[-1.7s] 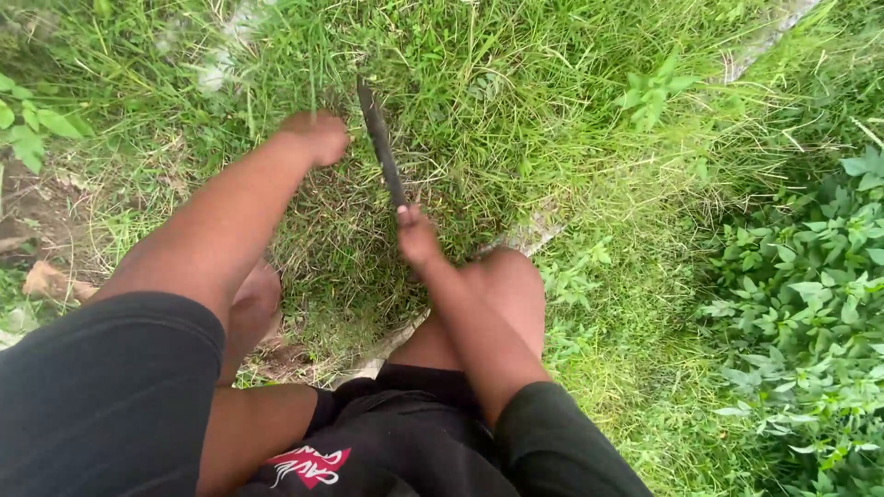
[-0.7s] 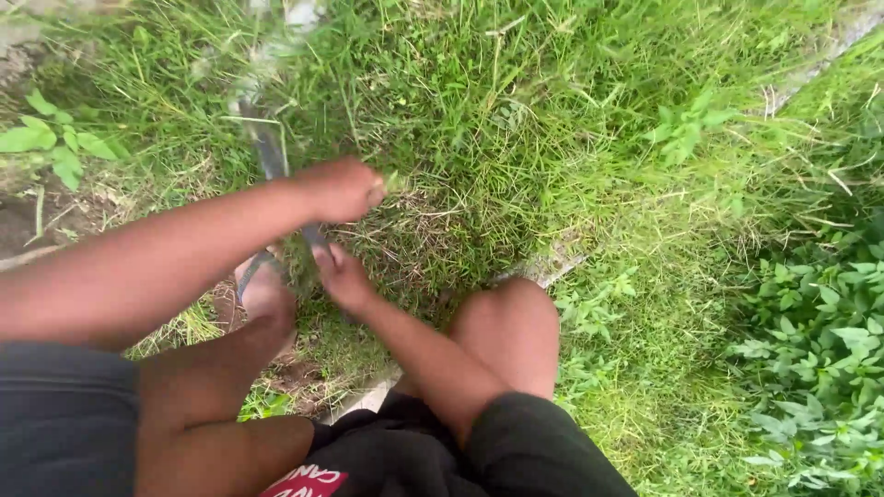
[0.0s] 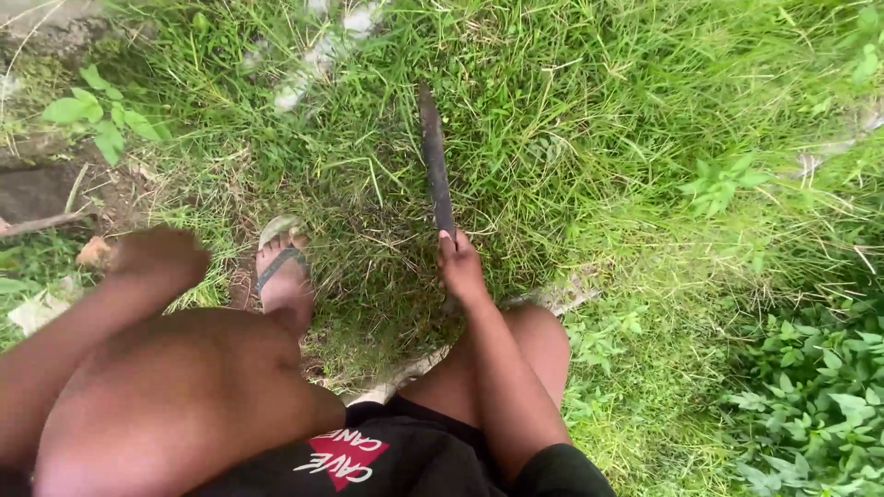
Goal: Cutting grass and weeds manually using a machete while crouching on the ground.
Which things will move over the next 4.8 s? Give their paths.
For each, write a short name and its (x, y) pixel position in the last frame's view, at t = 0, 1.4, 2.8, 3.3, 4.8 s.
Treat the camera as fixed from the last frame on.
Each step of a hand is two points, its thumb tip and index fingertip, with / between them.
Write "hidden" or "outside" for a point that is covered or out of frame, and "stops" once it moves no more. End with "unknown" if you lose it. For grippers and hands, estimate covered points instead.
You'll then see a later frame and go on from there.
machete: (439, 191) (394, 175) (398, 190) (369, 195) (337, 133)
handful of grass blades: hidden (337, 92) (78, 288) hidden hidden
left hand: (208, 245)/(194, 240) (326, 129)/(327, 142) (166, 241)/(131, 230) (284, 86)/(177, 57) (209, 129)/(208, 109)
right hand: (443, 233)/(434, 242) (401, 206)/(395, 212) (406, 236)/(401, 246) (385, 237)/(385, 251) (338, 173)/(341, 189)

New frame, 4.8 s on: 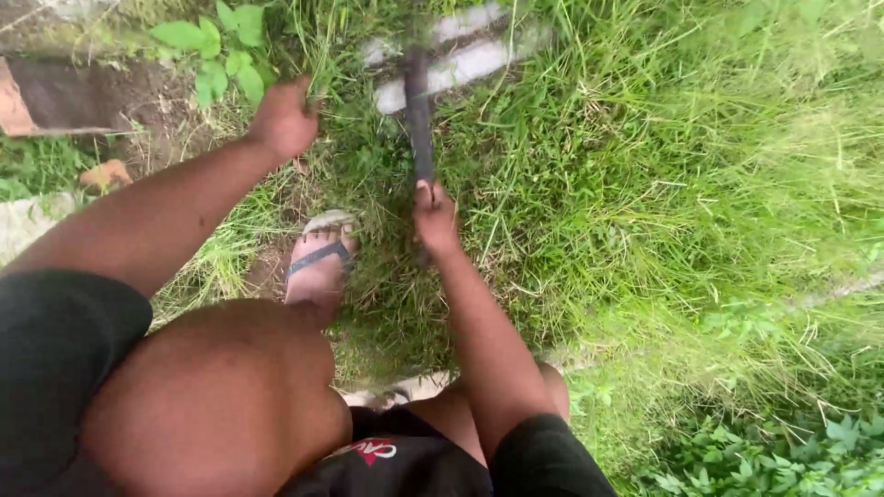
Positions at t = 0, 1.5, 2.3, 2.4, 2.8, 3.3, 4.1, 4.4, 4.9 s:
machete: (421, 152) (420, 203) (378, 170) (383, 164) (384, 171) (359, 193) (305, 153) (332, 141) (316, 157)
broad-leaved weed: (221, 50) (221, 50) (221, 50) (221, 50) (221, 50) (221, 50) (160, 107) (143, 141) (118, 187)
left hand: (315, 116)/(317, 92) (285, 135)/(304, 139) (311, 134)/(306, 145) (309, 143)/(304, 156) (288, 179)/(278, 191) (202, 187)/(165, 160) (226, 123)/(227, 128) (228, 128)/(229, 124) (235, 166)/(247, 158)
right hand: (410, 191)/(402, 204) (427, 255)/(419, 257) (395, 205)/(386, 220) (396, 207)/(386, 217) (381, 222)/(379, 230) (373, 240)/(370, 235) (328, 192)/(327, 200) (348, 192)/(344, 203) (344, 207)/(339, 203)

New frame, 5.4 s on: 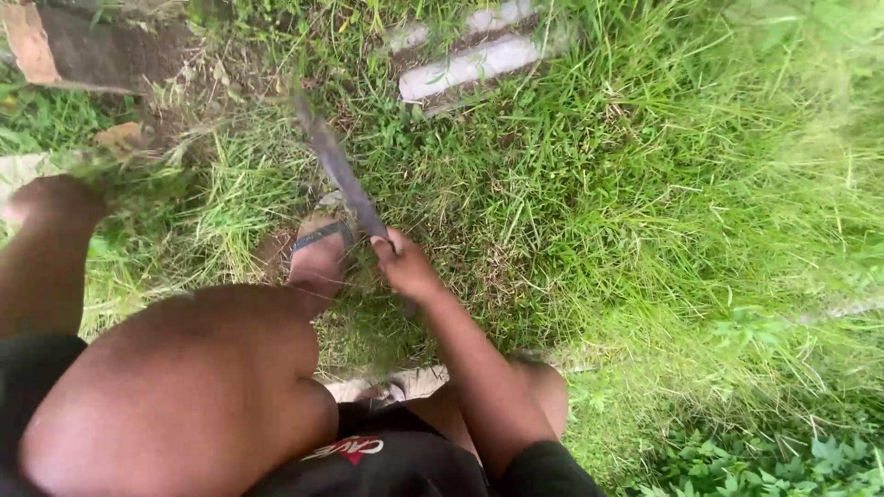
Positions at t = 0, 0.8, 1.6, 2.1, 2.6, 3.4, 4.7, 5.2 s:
machete: (355, 197) (362, 137) (317, 203) (291, 213) (433, 241) (437, 201) (431, 201) (497, 163)
broad-leaved weed: (104, 179) (58, 211) (58, 211) (58, 211) hidden hidden hidden hidden
weed clump with roots: hidden (319, 101) (227, 156) (208, 126) hidden hidden hidden hidden
left hand: (100, 200)/(66, 194) (309, 120)/(309, 136) (236, 172)/(240, 178) (199, 125)/(202, 144) (171, 124)/(105, 97) (350, 137)/(373, 137) (226, 96)/(182, 68) (441, 44)/outside
right hand: (376, 237)/(368, 235) (381, 185)/(376, 190) (356, 239)/(357, 250) (335, 250)/(334, 239) (439, 285)/(434, 297) (443, 252)/(434, 263) (434, 250)/(425, 260) (493, 207)/(483, 206)

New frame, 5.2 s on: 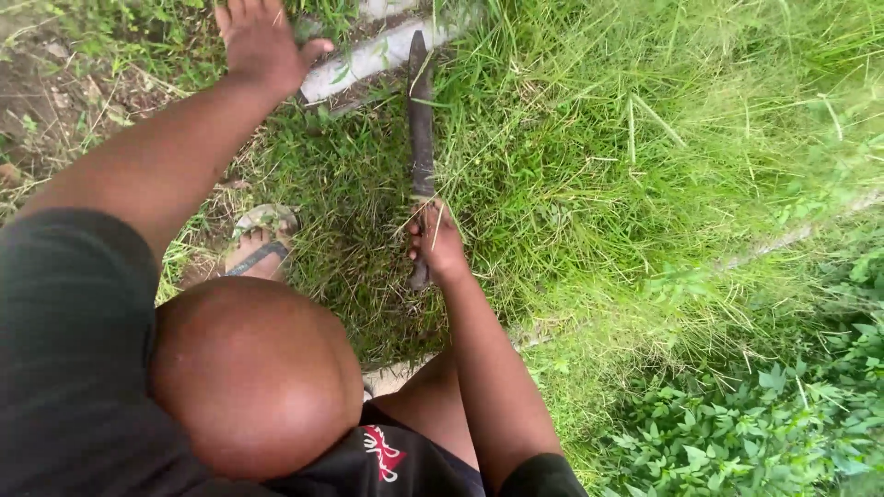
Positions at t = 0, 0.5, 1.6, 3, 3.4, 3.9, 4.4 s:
machete: (421, 159) (417, 94) (423, 104) (405, 129) (328, 145) (365, 114) (393, 120)
tuft of green grass: hidden hidden hidden (217, 13) (224, 32) (28, 113) hidden
left hand: (337, 43)/outside outside outside/(343, 8) (244, 52)/(234, 70) (230, 95)/(220, 103) (80, 144)/outside (281, 17)/outside
right hand: (423, 204)/(416, 203) (415, 140)/(404, 151) (416, 168)/(413, 147) (406, 195)/(404, 186) (334, 183)/(339, 180) (374, 175)/(377, 153) (397, 208)/(397, 179)

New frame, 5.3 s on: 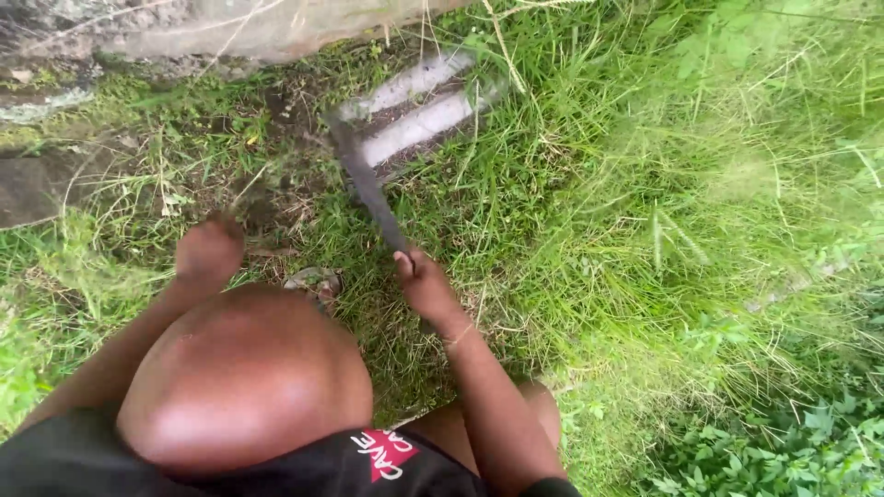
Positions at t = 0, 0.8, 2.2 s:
machete: (377, 207) (421, 187) (650, 441)
left hand: (236, 237)/(223, 237) (230, 176)/(238, 191) (519, 322)/(517, 320)
right hand: (393, 256)/(393, 276) (421, 239)/(414, 241) (626, 485)/(612, 469)

